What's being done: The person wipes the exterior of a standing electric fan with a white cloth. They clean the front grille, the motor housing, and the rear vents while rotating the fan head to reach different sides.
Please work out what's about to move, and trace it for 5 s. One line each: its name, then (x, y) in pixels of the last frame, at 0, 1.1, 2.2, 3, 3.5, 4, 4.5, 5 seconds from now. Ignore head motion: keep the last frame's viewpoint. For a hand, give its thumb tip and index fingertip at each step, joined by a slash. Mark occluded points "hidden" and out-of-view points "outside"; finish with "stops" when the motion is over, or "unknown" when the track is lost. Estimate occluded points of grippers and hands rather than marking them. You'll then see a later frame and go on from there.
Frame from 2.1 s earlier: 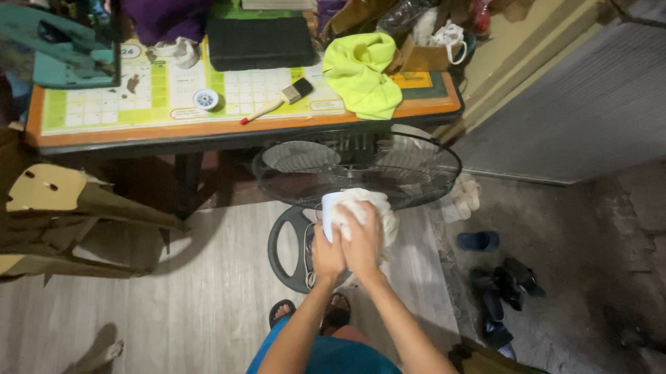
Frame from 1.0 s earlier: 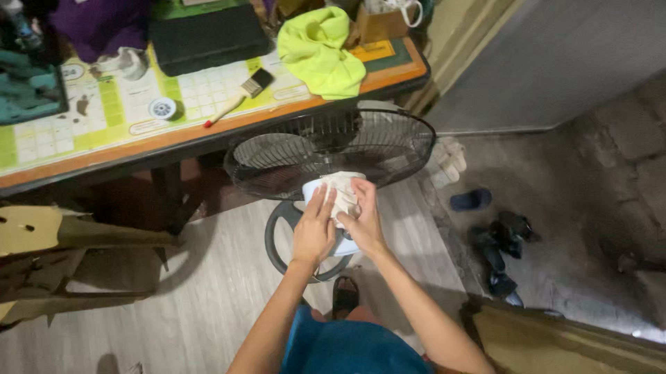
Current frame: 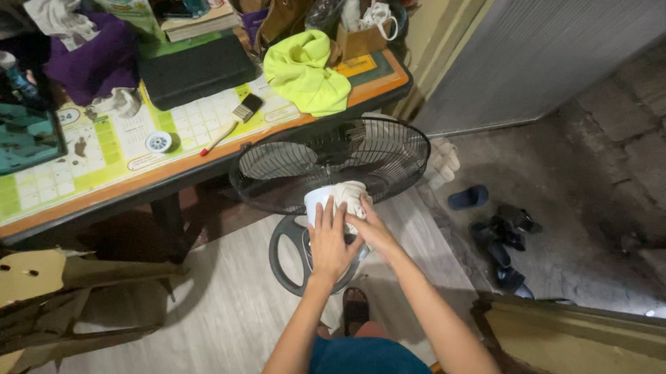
white cloth: (351, 199) (360, 216) (360, 222) (363, 200) (379, 211) (377, 221) (369, 218) (353, 213)
standing electric fan with black grille and pale blue motor housing: (330, 185) (331, 189) (333, 196) (340, 193) stops
left hand: (362, 237)/(342, 202) (354, 227)/(344, 206) (355, 233)/(345, 214) (358, 244)/(321, 213) (364, 256)/(317, 213) stops
right hand: (347, 217)/(362, 195) (520, 302)/(523, 266) (448, 263)/(453, 231) (362, 205)/(367, 192) (369, 214)/(374, 200) (369, 231)/(370, 210) (359, 229)/(367, 201) (345, 232)/(362, 202)

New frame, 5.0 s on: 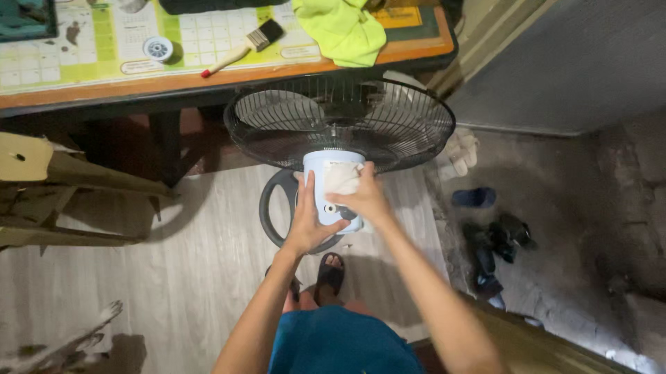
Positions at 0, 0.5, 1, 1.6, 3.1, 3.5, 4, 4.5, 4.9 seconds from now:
white cloth: (346, 181) (352, 185) (339, 170) (347, 169) (344, 179) (370, 173) (372, 178) (372, 179) (358, 181)
right hand: (332, 198)/(358, 171) (338, 199)/(370, 176) (317, 185)/(349, 160) (327, 171)/(362, 161) (328, 191)/(361, 171) (368, 166)/(344, 171) (374, 178)/(357, 180) (369, 179)/(356, 179) (345, 189)/(351, 175)

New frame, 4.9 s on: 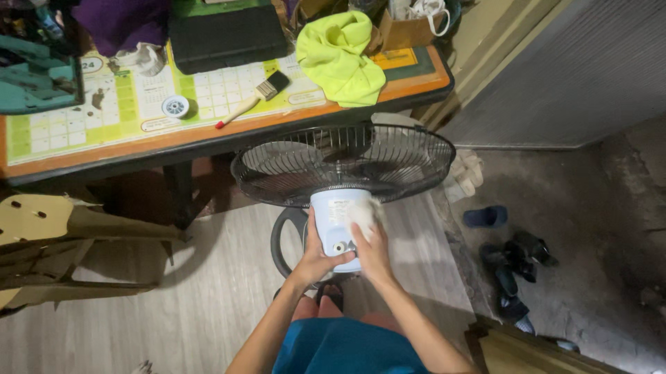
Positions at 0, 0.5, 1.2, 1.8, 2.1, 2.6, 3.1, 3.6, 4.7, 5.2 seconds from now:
white cloth: (366, 215) (375, 194) (358, 201) (361, 199) (357, 203) (366, 203) (352, 196) (378, 205) (369, 213) (370, 230)
left hand: (350, 257)/(311, 207) (354, 255)/(308, 209) (352, 258)/(310, 208) (355, 256)/(308, 209) (354, 255)/(331, 216) (355, 256)/(310, 211) stops
right hand: (354, 224)/(358, 209) (370, 190)/(365, 205) (327, 230)/(325, 201) (337, 217)/(349, 189) (312, 230)/(309, 201) (355, 215)/(365, 200) (325, 224)/(327, 195) (378, 198)/(365, 199) (365, 224)/(365, 214) (368, 241)/(364, 233)

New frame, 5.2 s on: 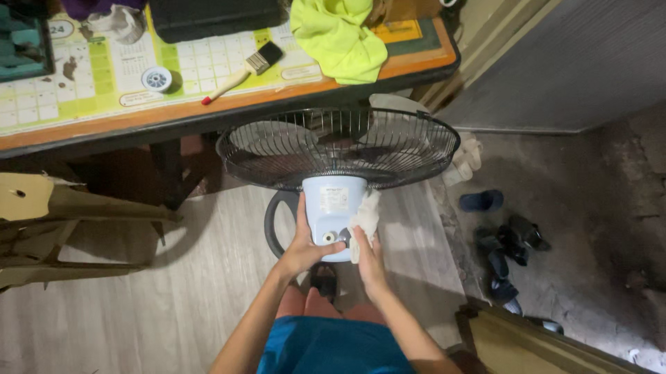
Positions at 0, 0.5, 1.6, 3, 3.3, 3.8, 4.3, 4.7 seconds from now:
white cloth: (365, 218) (349, 256) (347, 223) (348, 230) (350, 238) (349, 221) (338, 247) (339, 246)
left hand: (341, 248)/(301, 195) (341, 238)/(296, 199) (338, 244)/(303, 198) (331, 238)/(303, 194) (313, 222)/(305, 195) (303, 214)/(304, 193) (304, 212)/(308, 190) (299, 209)/(307, 192)
right hand: (363, 230)/(358, 221) (362, 241)/(356, 235) (346, 238)/(349, 219) (348, 233)/(347, 214) (342, 220)/(349, 207) (324, 228)/(324, 222) (329, 225)/(324, 209) (331, 228)/(321, 214)

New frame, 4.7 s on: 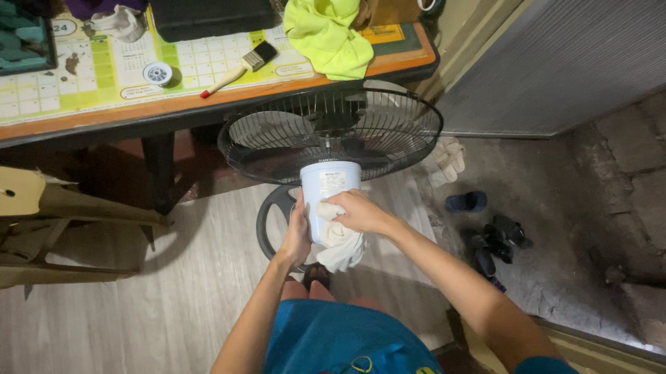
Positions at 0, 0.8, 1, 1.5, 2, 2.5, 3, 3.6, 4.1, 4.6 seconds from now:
white cloth: (340, 237) (330, 236) (325, 233) (334, 189) (338, 190) (352, 226) (443, 180) (351, 201) (361, 238) (334, 245)
standing electric fan with black grille and pale blue motor housing: (330, 165) (332, 164) (329, 164) (331, 153) (341, 157) (339, 165) (336, 164) stops
left hand: (303, 201)/(309, 186) (307, 203)/(308, 185) (296, 200)/(323, 194) (291, 199)/(322, 198) (293, 201)/(314, 200) (312, 204)/(316, 201) (314, 208)/(309, 200) (314, 212)/(315, 202) (317, 210)/(312, 198) (314, 206)/(306, 195)
right hand: (333, 220)/(323, 207) (337, 236)/(323, 220) (321, 219)/(320, 208) (310, 237)/(308, 214) (320, 223)/(320, 199) (367, 228)/(370, 212) (440, 194)/(451, 173) (353, 245)/(350, 228) (341, 253)/(343, 233) (334, 245)/(341, 230)

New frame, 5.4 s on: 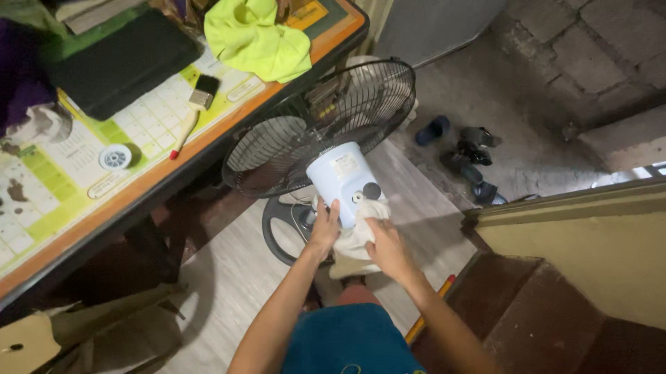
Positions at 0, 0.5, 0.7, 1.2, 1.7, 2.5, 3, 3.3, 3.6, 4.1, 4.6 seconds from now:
white cloth: (359, 237) (361, 230) (367, 215) (376, 219) (384, 193) (387, 199) (416, 196) (382, 183) (389, 178) stops
left hand: (337, 203)/(326, 197) (335, 203)/(321, 196) (335, 205)/(321, 200) (340, 203)/(321, 195) (374, 204)/(328, 197) (376, 205)/(329, 198) stops
right hand: (368, 242)/(367, 216) (366, 243)/(369, 226) (365, 233)/(370, 218) (388, 208)/(385, 196) (395, 191)/(373, 176) (400, 197)/(383, 183) (420, 191)/(409, 174) (381, 195)/(376, 188) (385, 182)/(380, 179) (388, 176)/(383, 175) (391, 182)/(385, 178)

